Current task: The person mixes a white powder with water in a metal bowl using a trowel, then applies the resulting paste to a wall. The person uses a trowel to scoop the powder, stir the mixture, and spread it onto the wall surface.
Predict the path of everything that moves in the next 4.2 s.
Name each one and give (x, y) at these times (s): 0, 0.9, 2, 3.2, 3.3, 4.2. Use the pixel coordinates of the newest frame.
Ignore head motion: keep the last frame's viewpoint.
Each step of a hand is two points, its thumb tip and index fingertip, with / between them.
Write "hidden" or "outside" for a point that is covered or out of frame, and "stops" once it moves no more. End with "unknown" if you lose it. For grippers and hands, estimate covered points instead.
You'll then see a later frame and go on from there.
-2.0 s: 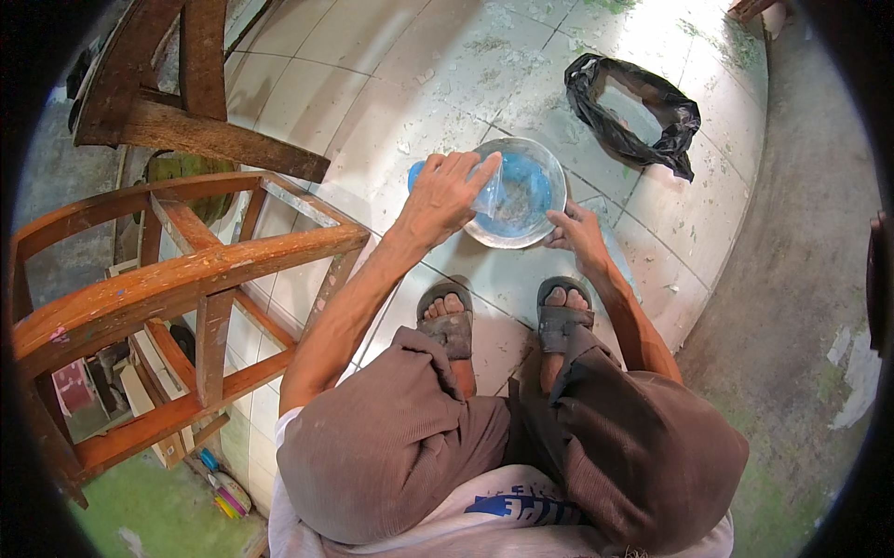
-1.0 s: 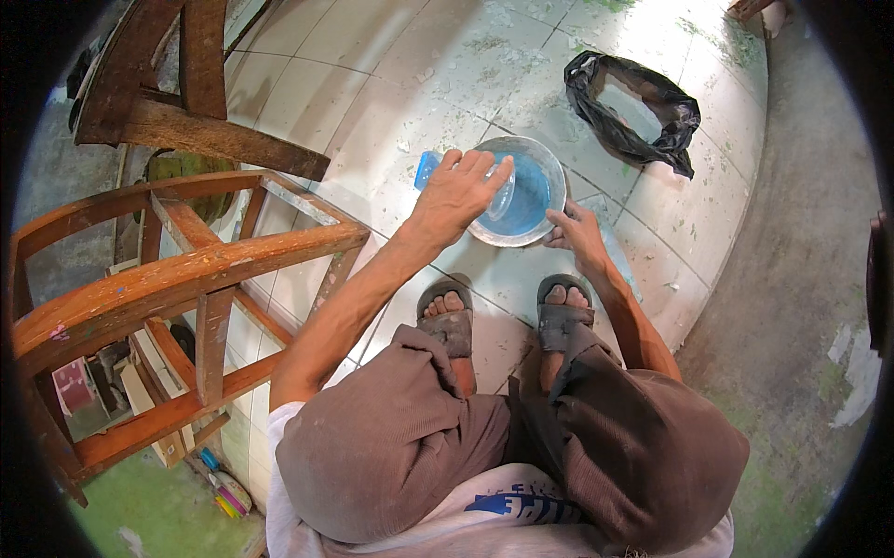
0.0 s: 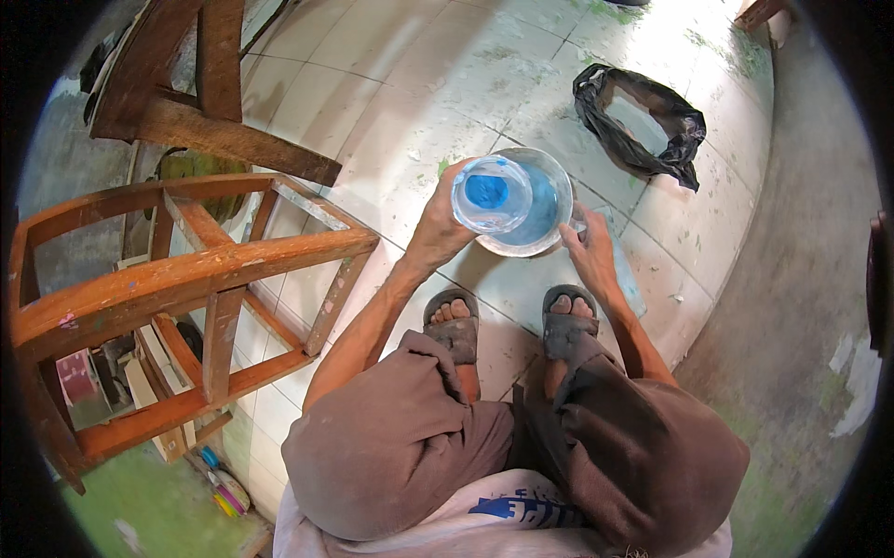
flat blue scraper: (627, 279) (627, 279) hidden (628, 256) (626, 254) (672, 133)
right hand: (565, 228)/(573, 206) (568, 232)/(572, 214) (585, 228)/(581, 233) (625, 289)/(658, 250) (621, 291)/(655, 249) (690, 169)/(698, 144)

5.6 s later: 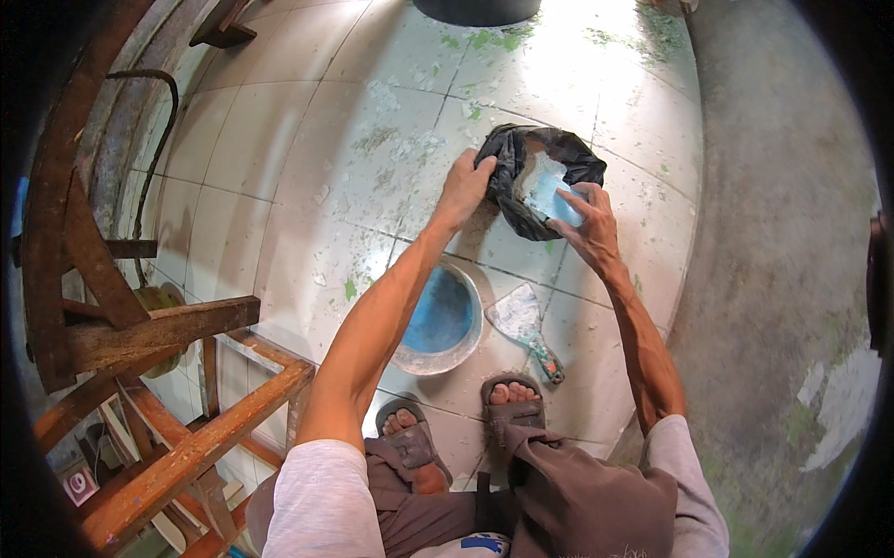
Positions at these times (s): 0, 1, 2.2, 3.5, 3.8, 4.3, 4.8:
flat blue scraper: (553, 193) (563, 207) (458, 295) (525, 268) (577, 186) (565, 192) (559, 191)
left hand: (492, 159)/(490, 167) (377, 322)/(380, 305) (381, 316)/(389, 295) (382, 315)/(388, 293) (385, 313)/(389, 291) (379, 317)/(382, 296) (380, 317)/(383, 298)
right hand: (556, 224)/(561, 190) (582, 252)/(590, 211) (493, 295)/(474, 284) (559, 302)/(556, 268) (603, 217)/(609, 190) (587, 224)/(591, 204) (563, 222)/(574, 199)

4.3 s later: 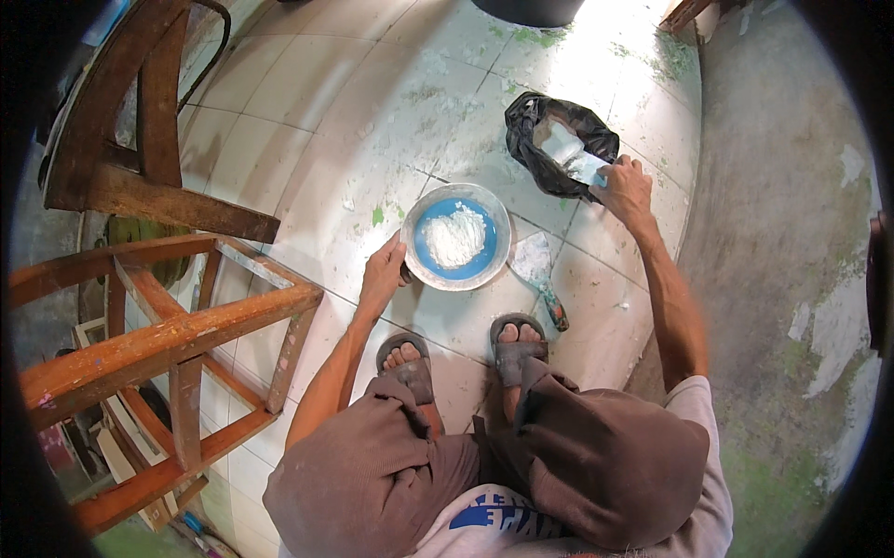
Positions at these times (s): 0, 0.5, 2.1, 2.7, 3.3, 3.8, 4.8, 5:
flat blue scraper: (580, 162) (574, 163) (490, 230) (452, 230) (493, 208) (472, 219) (480, 218) (509, 215)
right hand: (597, 190)/(601, 175) (576, 189)/(586, 171) (525, 228)/(511, 223) (480, 213)/(469, 214) (525, 200)/(511, 189) (505, 195)/(484, 187) (502, 234)/(482, 225) (523, 234)/(507, 223)

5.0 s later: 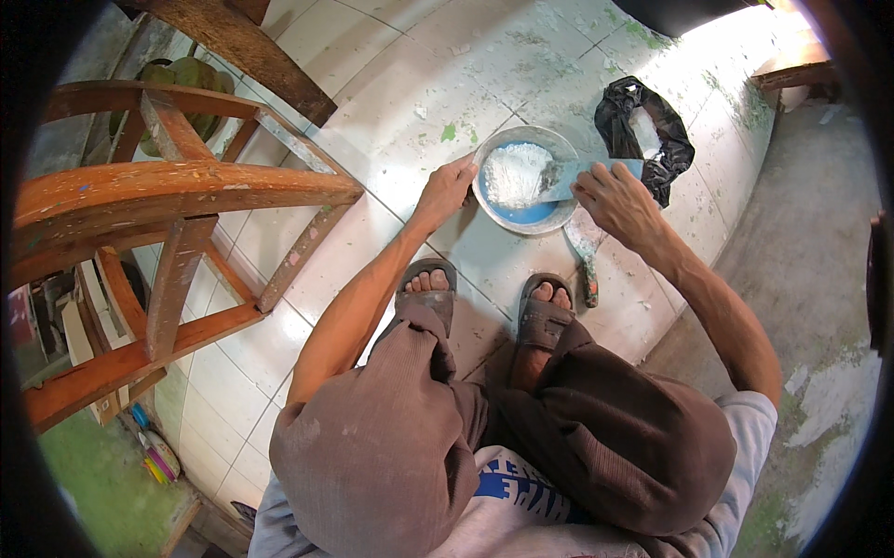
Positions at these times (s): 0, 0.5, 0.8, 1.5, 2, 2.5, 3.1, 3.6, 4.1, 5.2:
metal bowl: (527, 180) (527, 180) (527, 180) (527, 180) (527, 180) (527, 180) (527, 180) (526, 183) (527, 198) (539, 177)
flat blue scraper: (587, 179) (571, 170) (553, 160) (531, 191) (553, 168) (517, 190) (586, 178) (605, 192) (605, 202) (618, 194)
left hand: (476, 165)/(481, 156) (478, 166)/(473, 188) (477, 166)/(472, 190) (477, 167)/(475, 188) (477, 166)/(477, 188) (477, 166)/(476, 189) (479, 164)/(474, 184) (479, 170)/(468, 182) (474, 179)/(479, 195) (485, 177)/(492, 169)
right hand: (594, 201)/(582, 186) (612, 178)/(594, 159) (581, 150)/(565, 139) (552, 178)/(535, 171) (566, 153)/(560, 149) (532, 178)/(526, 163) (628, 212)/(619, 181) (641, 222)/(644, 200) (644, 230)/(646, 209) (655, 236)/(656, 221)

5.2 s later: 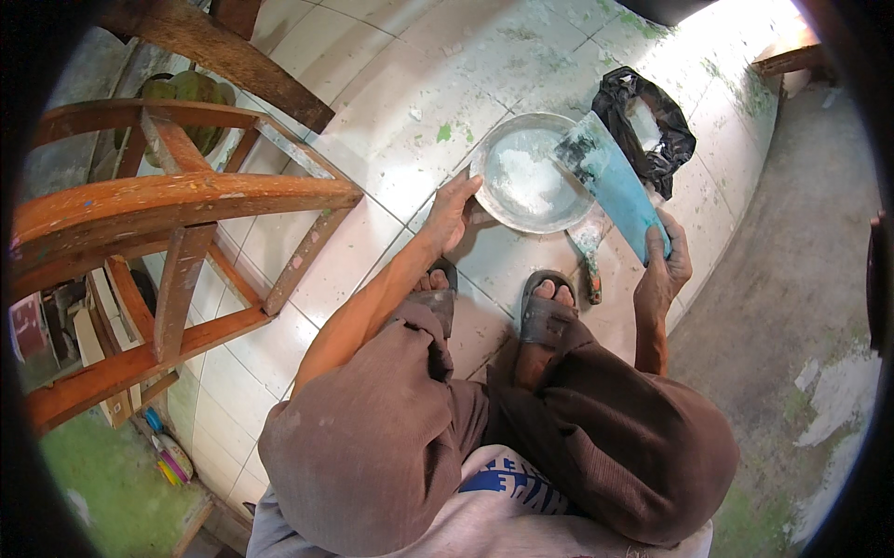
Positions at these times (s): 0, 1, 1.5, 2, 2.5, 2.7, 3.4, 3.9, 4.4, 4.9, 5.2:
flat blue scraper: (612, 186) (658, 153) stops
putty knife with green and orange handle: (590, 252) (590, 252) (600, 238) (566, 170) (558, 190) (564, 178) (552, 196) (556, 197) (543, 159) (562, 176) (561, 183)
left hand: (480, 175)/(489, 167) (468, 178)/(465, 162) (473, 178)/(468, 162) (485, 179)/(474, 156) (484, 181)/(475, 159) (489, 183)/(477, 158) (494, 187)/(480, 158) stops
right hand: (655, 228)/(656, 213) (679, 175)/(676, 169) (599, 258)/(611, 243) (586, 193)/(593, 177) (574, 208)/(580, 195) (580, 204)/(585, 193) (565, 212)/(574, 202) (573, 212)/(580, 200) (561, 184)/(561, 166) (568, 198)/(576, 187) (567, 203)/(577, 191)

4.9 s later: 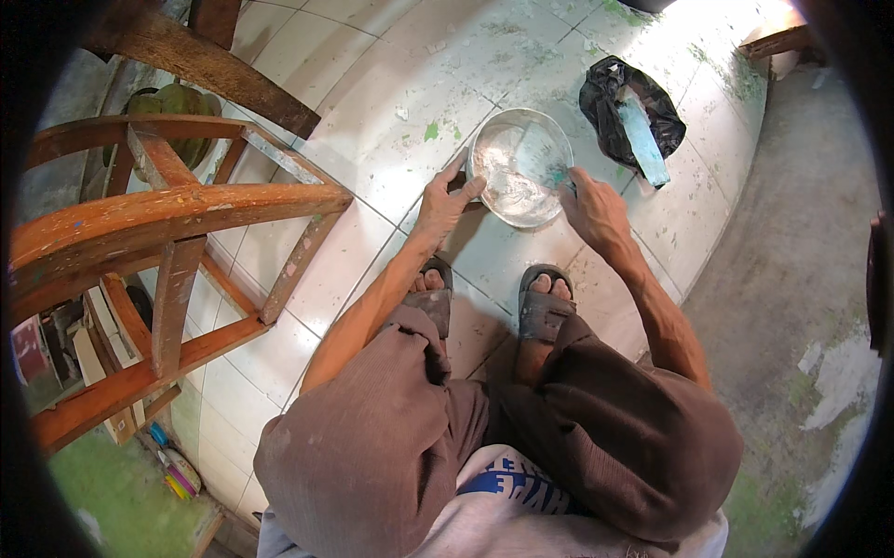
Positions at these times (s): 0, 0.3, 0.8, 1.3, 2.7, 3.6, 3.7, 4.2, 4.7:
putty knife with green and orange handle: (550, 169) (549, 176) (549, 180) (553, 172) (539, 145) (542, 195) (550, 167) (554, 166) (559, 166)
right hand: (558, 191)/(565, 179) (557, 196)/(567, 183) (568, 199)/(572, 184) (577, 192)/(576, 179) (549, 175)/(551, 157) (563, 204)/(559, 187) (567, 188)/(564, 171) (569, 188)/(567, 173) (576, 188)/(571, 172)

